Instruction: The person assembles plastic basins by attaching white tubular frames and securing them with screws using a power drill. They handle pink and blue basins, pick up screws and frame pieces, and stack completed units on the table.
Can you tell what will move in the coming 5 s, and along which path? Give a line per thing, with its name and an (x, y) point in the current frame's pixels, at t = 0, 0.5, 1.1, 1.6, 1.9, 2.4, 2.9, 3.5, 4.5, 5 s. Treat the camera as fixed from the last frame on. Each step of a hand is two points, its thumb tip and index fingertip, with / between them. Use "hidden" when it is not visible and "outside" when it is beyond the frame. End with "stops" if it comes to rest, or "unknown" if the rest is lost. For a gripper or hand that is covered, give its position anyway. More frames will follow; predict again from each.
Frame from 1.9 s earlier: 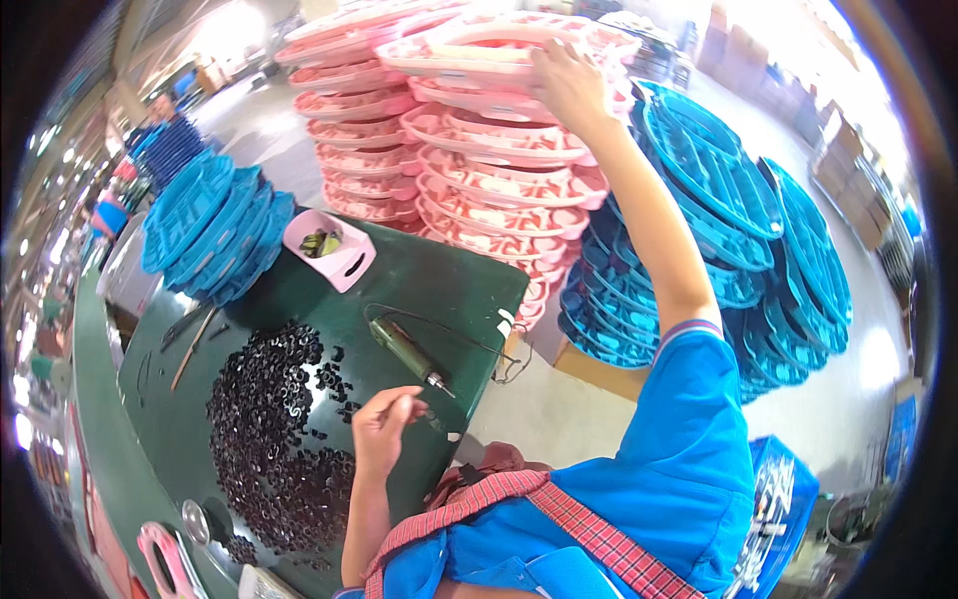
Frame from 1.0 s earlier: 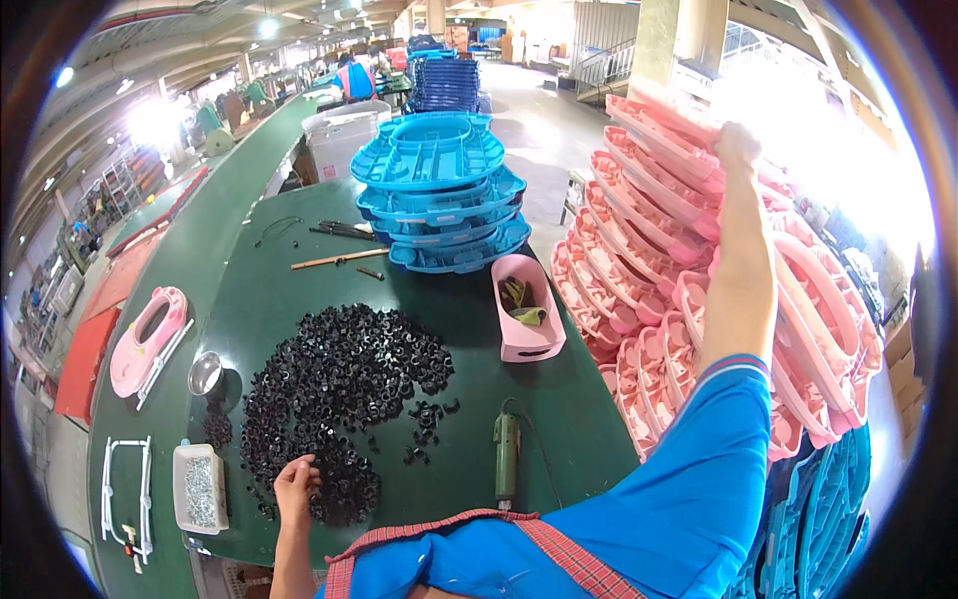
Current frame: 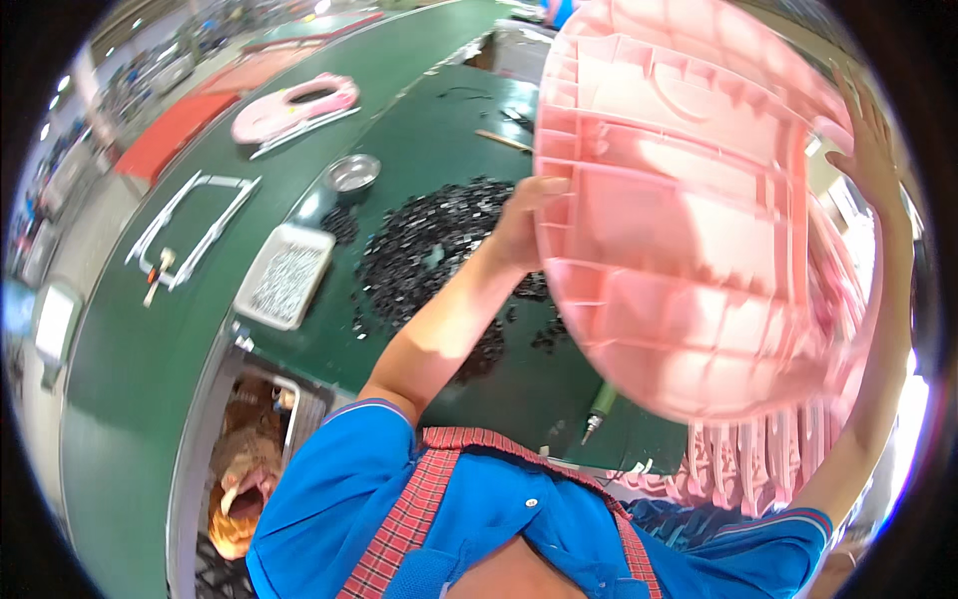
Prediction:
pink plastic basin with oval opening: (704, 225) (514, 281) (452, 295) stops
white tubular frame with orange button: (192, 228) (192, 228) (191, 229) (175, 354) (134, 337) (299, 213) (498, 321) (456, 315) (459, 321) (450, 313)
left hand: (554, 170)/(598, 153) (281, 267)/(293, 250) (191, 288)/(188, 284) (155, 412)/(162, 421) (121, 420)/(132, 425) (239, 256)/(246, 275) (391, 302)/(384, 316) (382, 256)/(373, 237) (489, 283)/(502, 260) (345, 234)/(341, 225)
right hand: (849, 132)/(840, 74) (569, 318)/(600, 318) (487, 249)/(492, 225) (198, 266)/(209, 257) (176, 291)/(188, 279) (462, 231)/(480, 183) (581, 233)/(597, 229) (533, 234)/(540, 229) (501, 208)/(509, 223) (626, 325)/(639, 322)

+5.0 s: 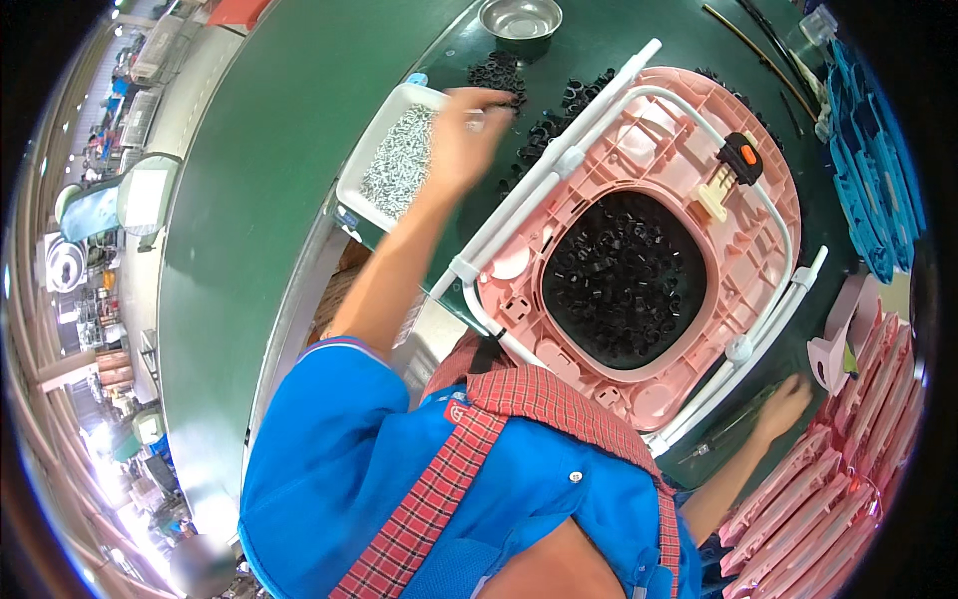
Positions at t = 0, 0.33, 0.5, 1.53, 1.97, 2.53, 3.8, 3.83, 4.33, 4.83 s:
green electric screwdriver: (737, 424) (751, 407) (744, 412) (834, 332) (826, 326) (828, 310) (805, 203) (801, 199) (771, 158) (834, 189)
handful of small silver screws: hidden (422, 155) (400, 141) (699, 264) (708, 270) (702, 271) (700, 223) (699, 221) (682, 238) (697, 193)
left hand: (512, 118)/(506, 99) (427, 156)/(415, 149) (405, 131)/(406, 136) (715, 238)/(720, 251) (730, 242)/(725, 260) (724, 239)/(729, 257) (709, 187)/(725, 206) (709, 188)/(726, 208) (698, 213)/(705, 222) (716, 166)/(719, 176)
right hand: (794, 374)/(804, 374) (752, 387)/(771, 403) (741, 396)/(758, 412) (858, 368)/(855, 305) (845, 365)/(845, 299) (863, 334)/(854, 279) (846, 219)/(824, 178) (839, 208)/(816, 172) (755, 139)/(750, 137) (853, 180)/(826, 148)

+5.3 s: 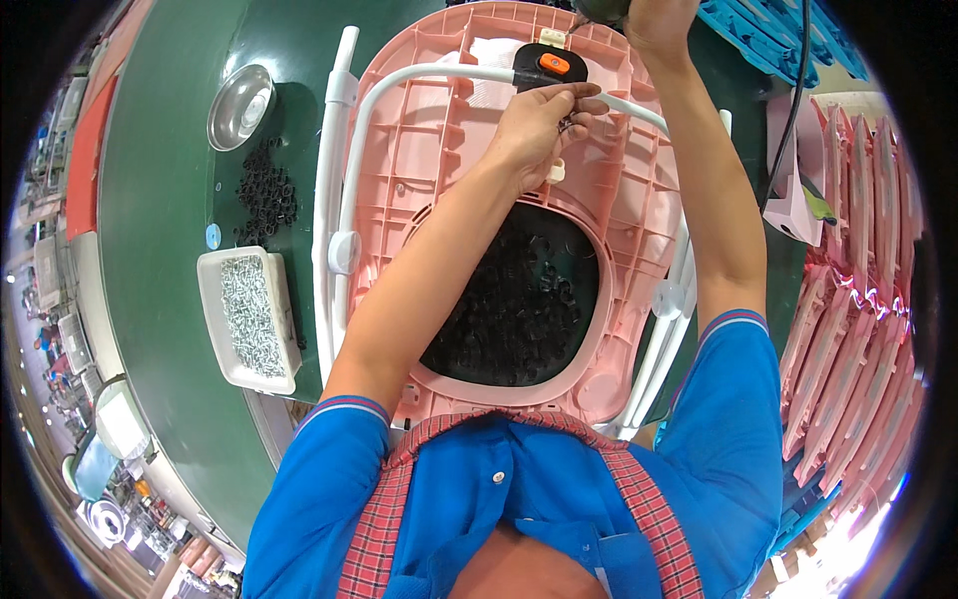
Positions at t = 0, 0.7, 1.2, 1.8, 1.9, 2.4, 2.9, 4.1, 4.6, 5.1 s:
green electric screwdriver: (606, 7) (575, 5) (735, 21) outside (569, 0) outside (743, 296) (714, 340) stops
handful of small silver screws: (566, 123) (563, 107) (561, 94) hidden hidden hidden hidden hidden hidden hidden
small black plastic clip: hidden hidden hidden hidden hidden hidden hidden (554, 337) (530, 404) (502, 468)
left hand: (567, 90)/(593, 91) (569, 74)/(587, 87) (556, 39)/(576, 51) (623, 117)/(612, 126) (623, 118)/(614, 128) (619, 118)/(602, 121) (478, 149)/(493, 183) (441, 326)/(437, 309) (541, 230)/(538, 228) (365, 397)/(375, 391)
right hand: outside outside outside outside outside outside (736, 295)/(758, 292) (565, 332)/(558, 321) (515, 491)/(500, 485) (502, 472)/(508, 468)

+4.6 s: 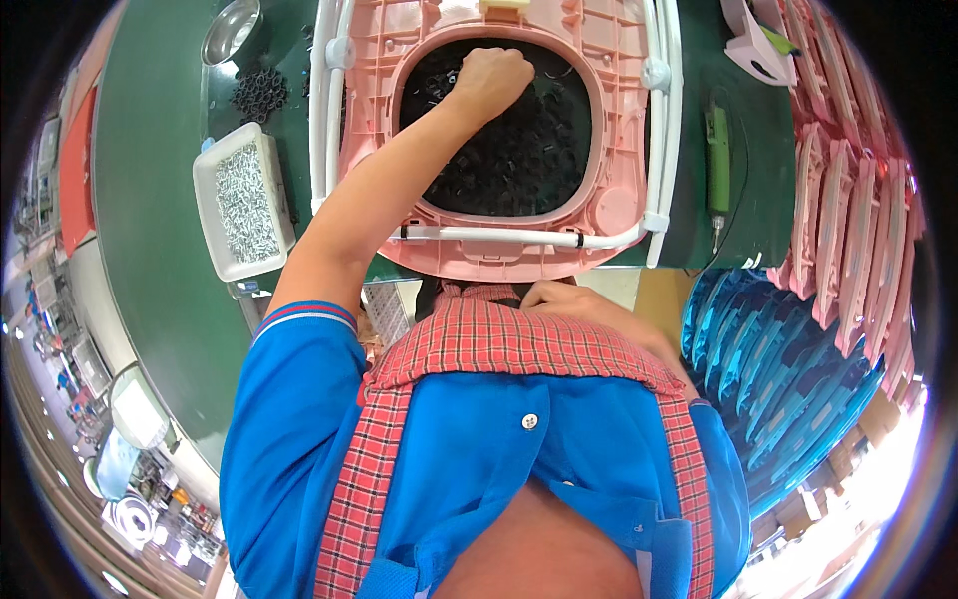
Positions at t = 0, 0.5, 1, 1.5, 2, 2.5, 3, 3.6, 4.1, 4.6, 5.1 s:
green electric screwdriver: (717, 162) (717, 162) (717, 162) (717, 162) (748, 159) (760, 306) (708, 263) (685, 228) (722, 294) (695, 263) (691, 249)
handful of small silver screws: hidden hidden hidden (511, 321) (558, 311) (610, 300) hidden hidden (593, 285) (599, 308) hidden
small black plastic clip: (534, 225) (517, 302) (567, 294) (587, 237) stops
small black plastic clip: hidden (357, 215) (396, 236) stops
left hand: (513, 73)/(511, 75) (349, 218)/(362, 219) (388, 240)/(390, 246) (514, 302)/(530, 294) (577, 269)/(584, 259) (621, 266)/(631, 271) (608, 275)/(626, 266) (591, 255)/(603, 266) (595, 249)/(609, 254) (597, 284)/(616, 279) (557, 259)/(569, 249)
right hand: (536, 331)/(517, 325) (518, 317)/(524, 311) (566, 292)/(570, 292) (629, 209)/(641, 207) (734, 160)/(733, 150) (790, 314)/(782, 289) (688, 269)/(684, 213) (645, 232)/(627, 205) (749, 306)/(724, 277) (667, 269)/(651, 237) (687, 248)/(654, 206)

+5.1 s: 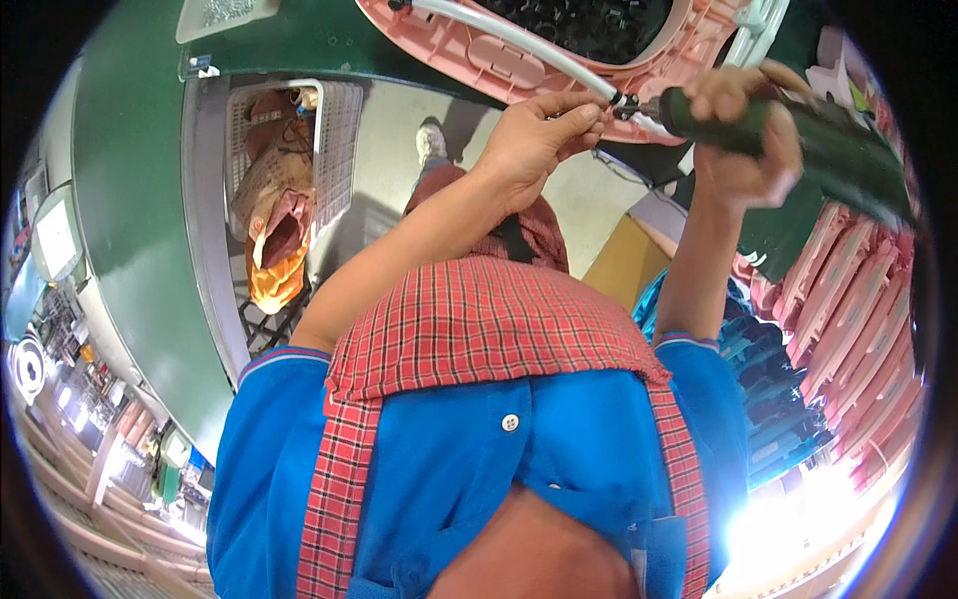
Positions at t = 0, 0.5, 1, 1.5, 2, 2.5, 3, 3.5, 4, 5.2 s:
pink plastic basin with oval opening: (576, 57) (576, 57) (576, 57) (576, 57) (576, 57) (576, 57) (576, 57) (576, 57) (576, 57) outside
white tubular frame with orange button: (576, 48) (576, 48) (576, 48) (576, 48) (576, 48) (576, 48) (576, 48) (576, 48) (576, 48) outside
green electric screwdriver: (778, 138) (745, 7) outside outside outside outside outside outside outside (777, 139)
small black plastic clip: (626, 106) (626, 106) (626, 106) (626, 106) (626, 106) hidden hidden hidden hidden (501, 84)
small black plastic clip: (400, 3) (400, 3) (400, 3) (400, 3) (400, 3) (400, 3) (400, 3) (400, 3) (400, 3) (256, 45)
left hand: (593, 99)/(606, 103) outside/(540, 16) (426, 11)/(471, 24) (394, 12)/(419, 2) outside (413, 20)/(406, 15) (405, 5)/outside (406, 9)/outside (322, 18)/(331, 13) unknown

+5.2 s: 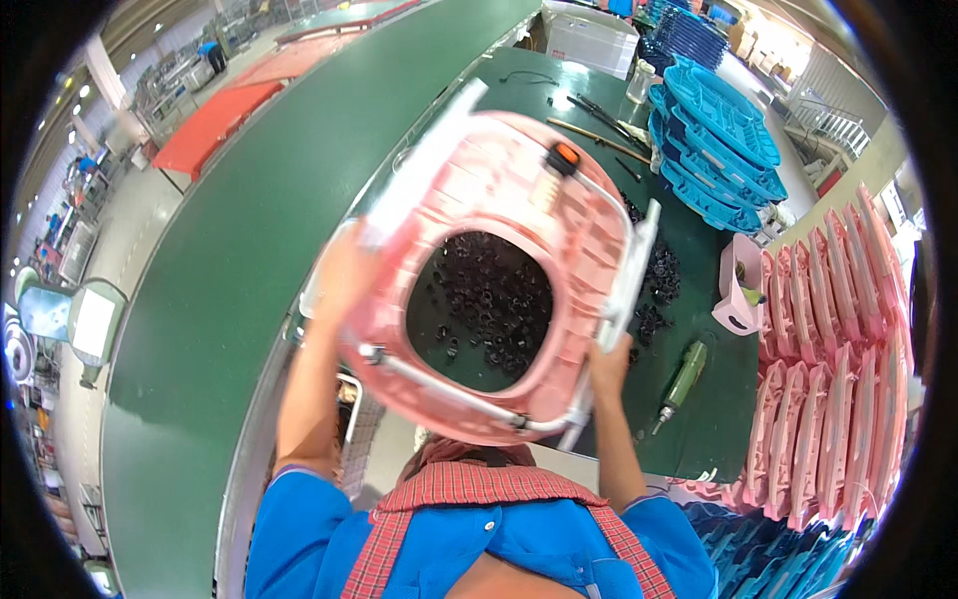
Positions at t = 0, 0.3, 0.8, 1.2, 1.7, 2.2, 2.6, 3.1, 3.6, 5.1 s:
pink plastic basin with oval opening: (486, 273) (212, 148) hidden hidden hidden (289, 165) stops
white tubular frame with orange button: (489, 277) (214, 145) hidden hidden hidden (319, 178) stops
blue plastic basin with oval opening: hidden hidden hidden hidden hidden hidden (592, 338) outside stops
left hand: (376, 244)/(358, 217) (111, 151)/(101, 126) (553, 312)/(572, 299) (680, 508)/(692, 505) outside outside/(783, 588) (475, 427)/(510, 425) unknown
right hand: (587, 335)/(607, 329) (324, 280)/(334, 257) (690, 485)/(696, 476) unknown

